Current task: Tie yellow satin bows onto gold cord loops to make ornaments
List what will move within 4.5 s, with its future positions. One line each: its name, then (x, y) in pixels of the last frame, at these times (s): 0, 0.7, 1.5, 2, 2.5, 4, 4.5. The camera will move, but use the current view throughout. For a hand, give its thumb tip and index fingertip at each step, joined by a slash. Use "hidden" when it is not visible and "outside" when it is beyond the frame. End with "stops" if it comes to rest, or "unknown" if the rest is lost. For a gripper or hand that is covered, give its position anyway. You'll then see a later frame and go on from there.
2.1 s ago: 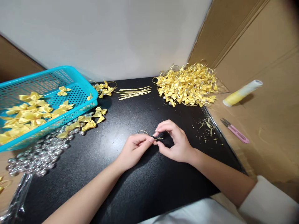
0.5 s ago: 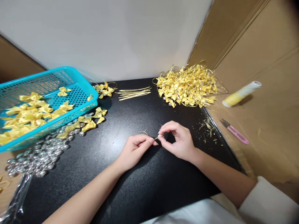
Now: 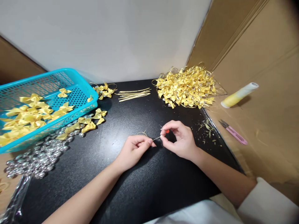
gold cord with needle: (151, 139) (150, 137) (150, 138) (149, 138) (148, 134) hidden (143, 136)
pink thread snips: (234, 133) (233, 131) (168, 157) (166, 154) (176, 154) (233, 132) (237, 135)
left hand: (154, 141)/(154, 149) (156, 142)/(157, 145) (157, 144)/(157, 148) (157, 144)/(157, 148) (149, 138)/(151, 142) unknown
right hand: (163, 137)/(162, 131) (228, 132)/(231, 132) (172, 152)/(164, 160) (169, 150)/(164, 158) (178, 146)/(168, 153) (232, 131)/(226, 129) (191, 144)/(182, 143)

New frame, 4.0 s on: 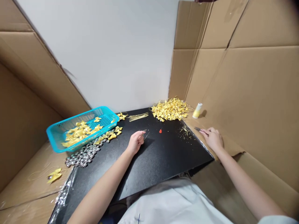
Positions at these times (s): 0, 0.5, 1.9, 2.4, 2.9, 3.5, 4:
gold cord with needle: hidden (146, 133) (151, 108) (155, 107) (154, 109) (153, 104) (159, 103)
right hand: (201, 131)/(200, 132) (171, 134)/(168, 137) (157, 92)/(155, 95) (155, 95)/(156, 98) (155, 94)/(156, 98) (160, 91)/(160, 94) (164, 87)/(165, 93)

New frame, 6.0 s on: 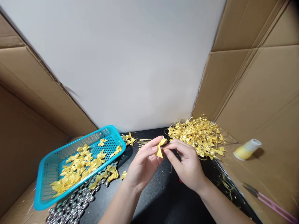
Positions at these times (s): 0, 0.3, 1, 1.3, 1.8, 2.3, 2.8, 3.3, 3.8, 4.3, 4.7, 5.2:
gold cord with needle: (171, 167) (171, 166) (175, 165) (175, 166) (175, 167) (176, 182) (178, 180) (177, 180) (178, 180) (178, 179) (178, 180) (178, 184)
yellow satin bow: (161, 148) (157, 141) (156, 136) (159, 139) (162, 145) (165, 155) (167, 156) (166, 156) (166, 156) (166, 155) (166, 156) (169, 155)
left hand: (159, 148)/(160, 138) (158, 144)/(153, 135) (158, 143)/(154, 141) (158, 142)/(157, 141) (164, 149)/(158, 136) (166, 161)/(162, 142) (168, 162)/(163, 144) (167, 162)/(162, 144) (167, 161)/(162, 144) (167, 161)/(162, 143) (167, 161)/(162, 142) (171, 160)/(167, 143)
right hand: (166, 150)/(164, 156) (167, 149)/(165, 154) (169, 145)/(167, 150) (167, 145)/(165, 150) (170, 146)/(167, 150) (172, 156)/(166, 160) (173, 156)/(167, 160) (173, 156)/(168, 162) (173, 156)/(169, 162) (172, 154)/(169, 159) (173, 155)/(168, 160) (173, 155)/(170, 162)

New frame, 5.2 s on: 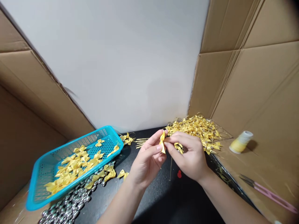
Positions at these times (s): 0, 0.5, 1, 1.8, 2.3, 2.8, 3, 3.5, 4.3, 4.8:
gold cord with needle: (171, 167) (170, 203) (167, 206) stops
yellow satin bow: (163, 142) (161, 176) (161, 187) stops
left hand: (164, 145)/(161, 132) (161, 178)/(160, 167) (161, 189)/(160, 180) (162, 190)/(161, 179) stops
right hand: (167, 142)/(164, 149) (163, 177)/(162, 181) (165, 188)/(168, 191) stops

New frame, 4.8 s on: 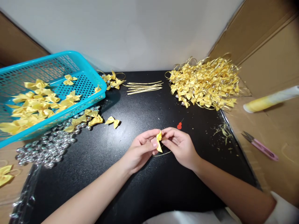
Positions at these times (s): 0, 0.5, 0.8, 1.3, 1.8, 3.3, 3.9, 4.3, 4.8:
gold cord with needle: (164, 154) (164, 155) (164, 155) (164, 155) (164, 154) (163, 154) (167, 152) (168, 154) (174, 147)
left hand: (160, 144)/(159, 133) (158, 142)/(159, 135) (158, 143)/(158, 133) (157, 143)/(157, 133) (158, 143)/(157, 132) (160, 144)/(161, 134) (164, 146)/(165, 133) (165, 146)/(167, 136) (164, 144)/(166, 132)
right hand: (162, 141)/(164, 143) (162, 140)/(164, 142) (162, 141)/(165, 143) (163, 141)/(164, 143) (162, 141)/(164, 143) (161, 141)/(163, 144) (163, 139)/(160, 140) (168, 140)/(166, 144) (179, 138)/(177, 140)

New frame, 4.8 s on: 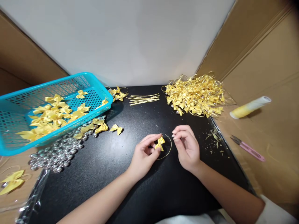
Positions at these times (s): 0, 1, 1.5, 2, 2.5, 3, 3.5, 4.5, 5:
gold cord with needle: (170, 148) (199, 131) (172, 131) (165, 139) (165, 137) (168, 136) (167, 136) (164, 136) (150, 129)
yellow satin bow: (160, 144) (162, 143) (151, 140) (151, 140) (151, 140) (151, 140) (151, 140) (151, 140) (154, 144)
left hand: (162, 147)/(163, 137) (161, 146)/(165, 135) (141, 146)/(141, 135) (95, 138)/(94, 136) (157, 143)/(156, 141) (160, 140)/(159, 135) (159, 139)/(160, 136) (157, 143)/(158, 146) (134, 114)/(137, 120)
right hand: (174, 140)/(172, 142) (258, 105)/(258, 112) (196, 128)/(197, 126) (178, 137)/(178, 136) (166, 147)/(165, 148) (167, 142)/(164, 145) (169, 142)/(166, 146) (162, 146)/(163, 145) (157, 146)/(158, 146)

